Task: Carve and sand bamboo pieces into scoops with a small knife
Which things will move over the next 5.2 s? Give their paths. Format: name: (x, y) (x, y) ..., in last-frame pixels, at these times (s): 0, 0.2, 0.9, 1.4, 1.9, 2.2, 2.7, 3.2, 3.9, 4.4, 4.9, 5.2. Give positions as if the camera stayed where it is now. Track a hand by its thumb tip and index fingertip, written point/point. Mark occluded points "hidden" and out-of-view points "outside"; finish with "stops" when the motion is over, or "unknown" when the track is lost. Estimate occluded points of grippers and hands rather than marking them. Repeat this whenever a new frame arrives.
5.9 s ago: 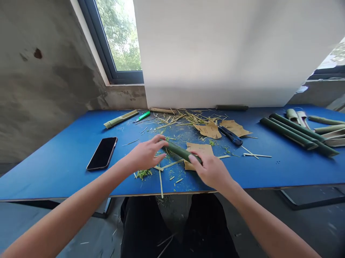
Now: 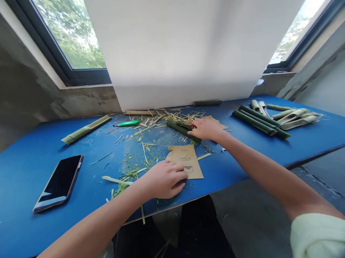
green bamboo piece with a shaved stripe: (183, 130) (183, 130) (171, 140) (157, 160) (162, 159) (164, 156) (157, 160) (159, 169) (159, 169) (159, 170) (159, 172) (159, 174)
black and blue utility knife: (210, 133) (210, 133) (210, 133) (209, 131) (212, 130) (215, 122) (171, 137) (166, 140) (167, 140) (167, 141) stops
left hand: (184, 183)/(184, 181) (183, 178)/(183, 165) (170, 157)/(165, 155) (141, 152)/(149, 150) (147, 142)/(154, 143) (146, 136)/(152, 131) (154, 137)/(151, 137) (152, 139)/(150, 139) (152, 139)/(151, 140) (152, 140)/(153, 140) stops
right hand: (188, 132)/(193, 129) (187, 136)/(193, 131) (180, 145)/(181, 142) (202, 128)/(208, 128) (210, 132)/(215, 132) (210, 126)/(213, 119) (163, 135)/(161, 136) (157, 141)/(158, 142) (159, 140)/(161, 142) (158, 144)/(158, 142) (159, 146)/(160, 146) (158, 148)/(161, 145)

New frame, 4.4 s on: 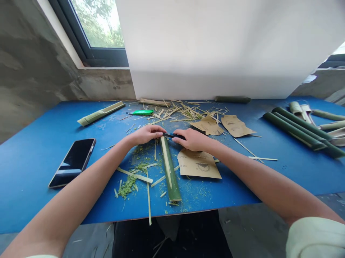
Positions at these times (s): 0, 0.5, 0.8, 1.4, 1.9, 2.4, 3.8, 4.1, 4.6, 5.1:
green bamboo piece with a shaved stripe: (169, 168) (169, 170) (168, 172) (162, 169) (162, 171) (162, 171) (160, 161) (165, 158) (164, 162) (164, 161)
black and blue utility knife: (182, 138) (183, 139) (182, 140) (177, 140) (177, 140) (177, 141) (179, 144) (182, 132) (185, 128) (183, 129)
left hand: (166, 135)/(166, 135) (166, 136)/(167, 136) (166, 137)/(168, 137) (164, 141)/(168, 135) (168, 134)/(161, 138) (166, 134)/(162, 138) (163, 127)/(158, 133) (162, 125)/(158, 132) (165, 129)/(154, 136) (162, 132)/(161, 134)
right hand: (172, 139)/(171, 137) (173, 142)/(172, 142) (172, 145)/(174, 140) (169, 143)/(173, 138) (168, 144)/(173, 139) (169, 145)/(174, 141) (171, 146)/(173, 142) (178, 134)/(174, 128) (182, 131)/(179, 127) (182, 132)/(176, 122)

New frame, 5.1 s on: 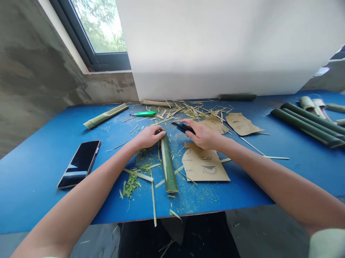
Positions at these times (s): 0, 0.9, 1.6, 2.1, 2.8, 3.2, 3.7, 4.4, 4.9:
black and blue utility knife: (186, 128) (187, 134) (179, 140) (182, 138) (197, 128) (180, 138) (179, 137) (181, 146) (180, 143)
squarish brown sandpaper sheet: (204, 163) (204, 163) (204, 163) (208, 176) (197, 151) (191, 143) stops
right hand: (185, 131)/(179, 122) (184, 139)/(182, 137) (175, 143)/(172, 140) (179, 140)/(177, 137) (193, 135)/(195, 133) (177, 140)/(175, 138) (176, 142)/(176, 139) (177, 147)/(174, 145) (177, 147)/(175, 145)

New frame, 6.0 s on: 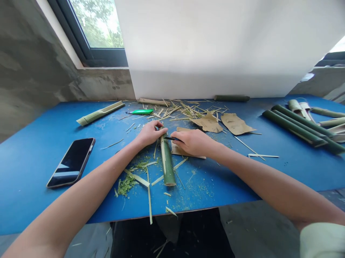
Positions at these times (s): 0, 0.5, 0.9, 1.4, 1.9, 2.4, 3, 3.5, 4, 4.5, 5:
black and blue utility knife: (177, 140) (179, 148) (179, 149) (180, 147) (179, 147) (182, 153) (181, 152) (179, 146) (179, 150) stops
left hand: (167, 130)/(163, 129) (169, 132)/(170, 129) stops
right hand: (174, 143)/(171, 140) (176, 149)/(171, 148) (176, 149)/(172, 148) (175, 149)/(172, 147) (176, 151)/(173, 150) (176, 152)/(173, 152) (175, 152)/(173, 151) stops

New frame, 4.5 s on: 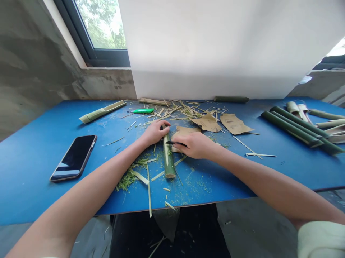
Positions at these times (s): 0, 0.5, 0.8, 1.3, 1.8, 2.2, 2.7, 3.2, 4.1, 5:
green bamboo piece with a shaved stripe: (168, 152) (168, 152) (167, 148) (168, 144) (167, 143) (168, 144) (168, 143) stops
right hand: (175, 148)/(174, 148) (174, 147)/(174, 147) (174, 143)/(174, 144) (174, 139)/(172, 138) (175, 150)/(176, 150) (176, 150)/(177, 152) (176, 150)/(177, 152) (176, 151)/(177, 152) (177, 138)/(172, 136) (177, 140)/(173, 140)

